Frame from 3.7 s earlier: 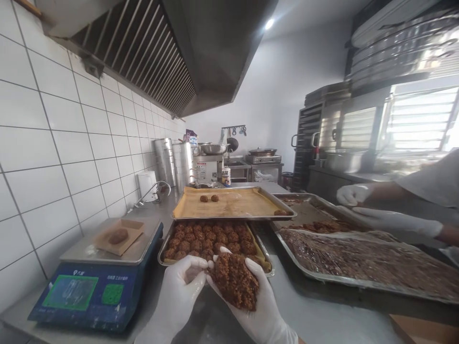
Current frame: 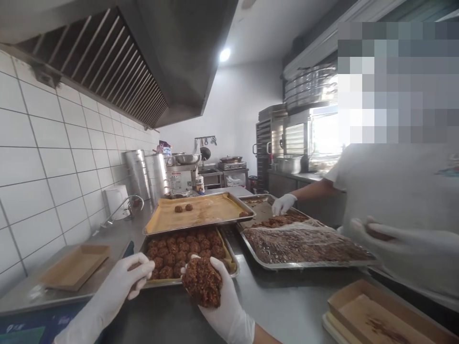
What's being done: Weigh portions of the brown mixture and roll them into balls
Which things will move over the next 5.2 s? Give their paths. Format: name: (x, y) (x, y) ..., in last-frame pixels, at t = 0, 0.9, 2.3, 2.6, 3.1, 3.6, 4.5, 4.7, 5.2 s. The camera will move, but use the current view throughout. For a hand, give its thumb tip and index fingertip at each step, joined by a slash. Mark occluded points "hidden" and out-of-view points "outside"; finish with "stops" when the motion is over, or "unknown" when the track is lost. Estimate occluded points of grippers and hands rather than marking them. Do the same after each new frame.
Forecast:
large lump of brown mixture: (202, 281) (208, 274) (197, 271) (199, 276) (202, 283) (202, 278) (200, 275) stops
brown mixture ball: (141, 270) (184, 211) stops
brown mixture ball: hidden hidden hidden hidden (179, 268) (158, 248) (69, 264) stops
right hand: (211, 257)/(197, 256) (217, 251)/(205, 250) (203, 263)/(199, 251) (200, 266)/(196, 256) (206, 264)/(197, 260) (204, 259)/(199, 256) (199, 261)/(196, 251) (201, 257)/(193, 251) (202, 261)/(194, 252)

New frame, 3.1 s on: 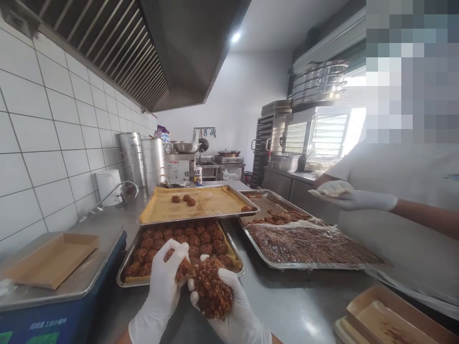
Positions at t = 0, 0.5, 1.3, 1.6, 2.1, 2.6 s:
large lump of brown mixture: (212, 289) (210, 280) (206, 275) stops
brown mixture ball: (184, 269) (159, 245) (44, 258) stops
left hand: (184, 242)/(179, 258) (172, 235)/(168, 231) (56, 222)/(69, 217) (55, 228)/(72, 221) (50, 236)/(67, 228) (59, 244)/(67, 241)
right hand: (217, 266)/(204, 259) (213, 259)/(205, 254) (205, 261)/(200, 247) (208, 255)/(197, 247) (207, 258)/(197, 248) (205, 260)/(198, 247)

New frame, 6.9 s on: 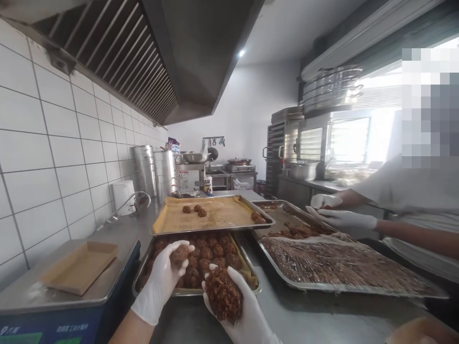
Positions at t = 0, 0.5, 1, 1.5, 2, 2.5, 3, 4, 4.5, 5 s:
large lump of brown mixture: (224, 293) (222, 296) (225, 296) (228, 301) (221, 309) (220, 296) (220, 308) (218, 298) (219, 307) (214, 314)
brown mixture ball: (180, 254) (182, 267) (181, 214) (175, 210) stops
brown mixture ball: hidden hidden hidden hidden hidden hidden (194, 278) (84, 265) (70, 266) (70, 266)
left hand: (181, 242)/(185, 243) (193, 255)/(193, 254) (179, 208)/(183, 212) (231, 291)/(232, 278) (227, 292)/(223, 306) (214, 277)/(219, 267) (210, 267)/(205, 282) (90, 240)/(94, 242) (215, 315)/(221, 282) (202, 307)/(213, 296)
right hand: (227, 268)/(215, 266) (226, 268)/(214, 265) (230, 267)/(216, 268) (237, 270)/(216, 267) (221, 279)/(215, 286) (219, 281)/(216, 267) (217, 290)/(210, 279) (217, 276)/(212, 266) (222, 276)/(209, 267) (207, 287)/(204, 277)

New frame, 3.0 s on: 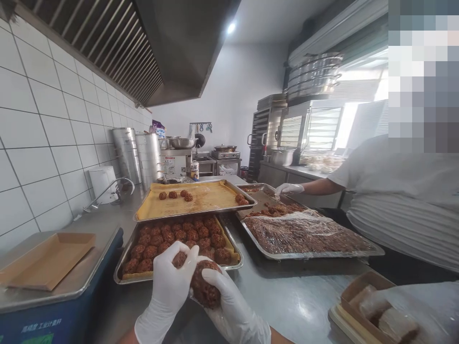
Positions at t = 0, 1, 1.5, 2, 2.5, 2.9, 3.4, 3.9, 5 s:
large lump of brown mixture: (206, 284) (203, 275) (204, 284) (199, 291) (200, 290) (200, 288) (205, 274) (206, 285) (210, 276)
brown mixture ball: (180, 259) (53, 257) (35, 261) stops
left hand: (196, 247)/(191, 262) (59, 231)/(65, 233) (200, 291)/(206, 261) (188, 286)/(199, 275) (186, 286)/(194, 277) (179, 287)/(189, 282) (164, 272)/(170, 262) (180, 274)/(183, 272) (60, 240)/(73, 233)
right hand: (203, 269)/(196, 259) (203, 255)/(198, 246) (208, 255)/(195, 247) (193, 267)/(189, 257) (196, 269)/(189, 256) (197, 270)/(189, 258) (202, 258)/(197, 244) (208, 263)/(196, 251) (207, 258)/(201, 244)

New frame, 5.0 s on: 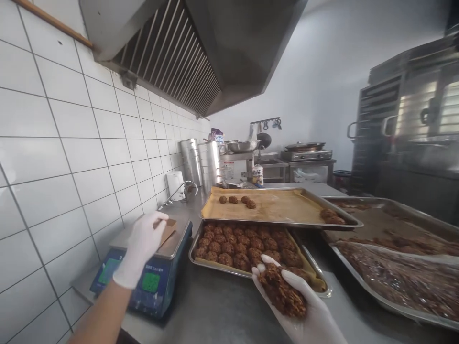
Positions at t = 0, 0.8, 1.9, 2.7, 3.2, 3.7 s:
left hand: (164, 222)/(169, 219) (146, 212)/(156, 211) (266, 280)/(269, 266) (246, 268)/(249, 259) (156, 222)/(156, 226) (145, 211)/(150, 211)

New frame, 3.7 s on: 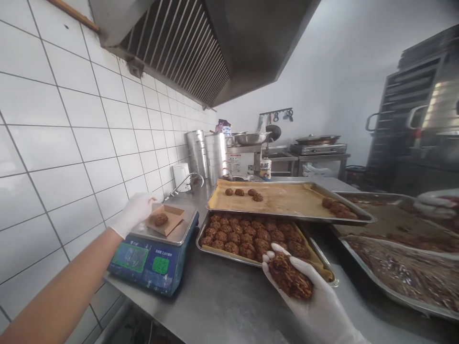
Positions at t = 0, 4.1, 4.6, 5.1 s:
large lump of brown mixture: (290, 277) hidden hidden (287, 293)

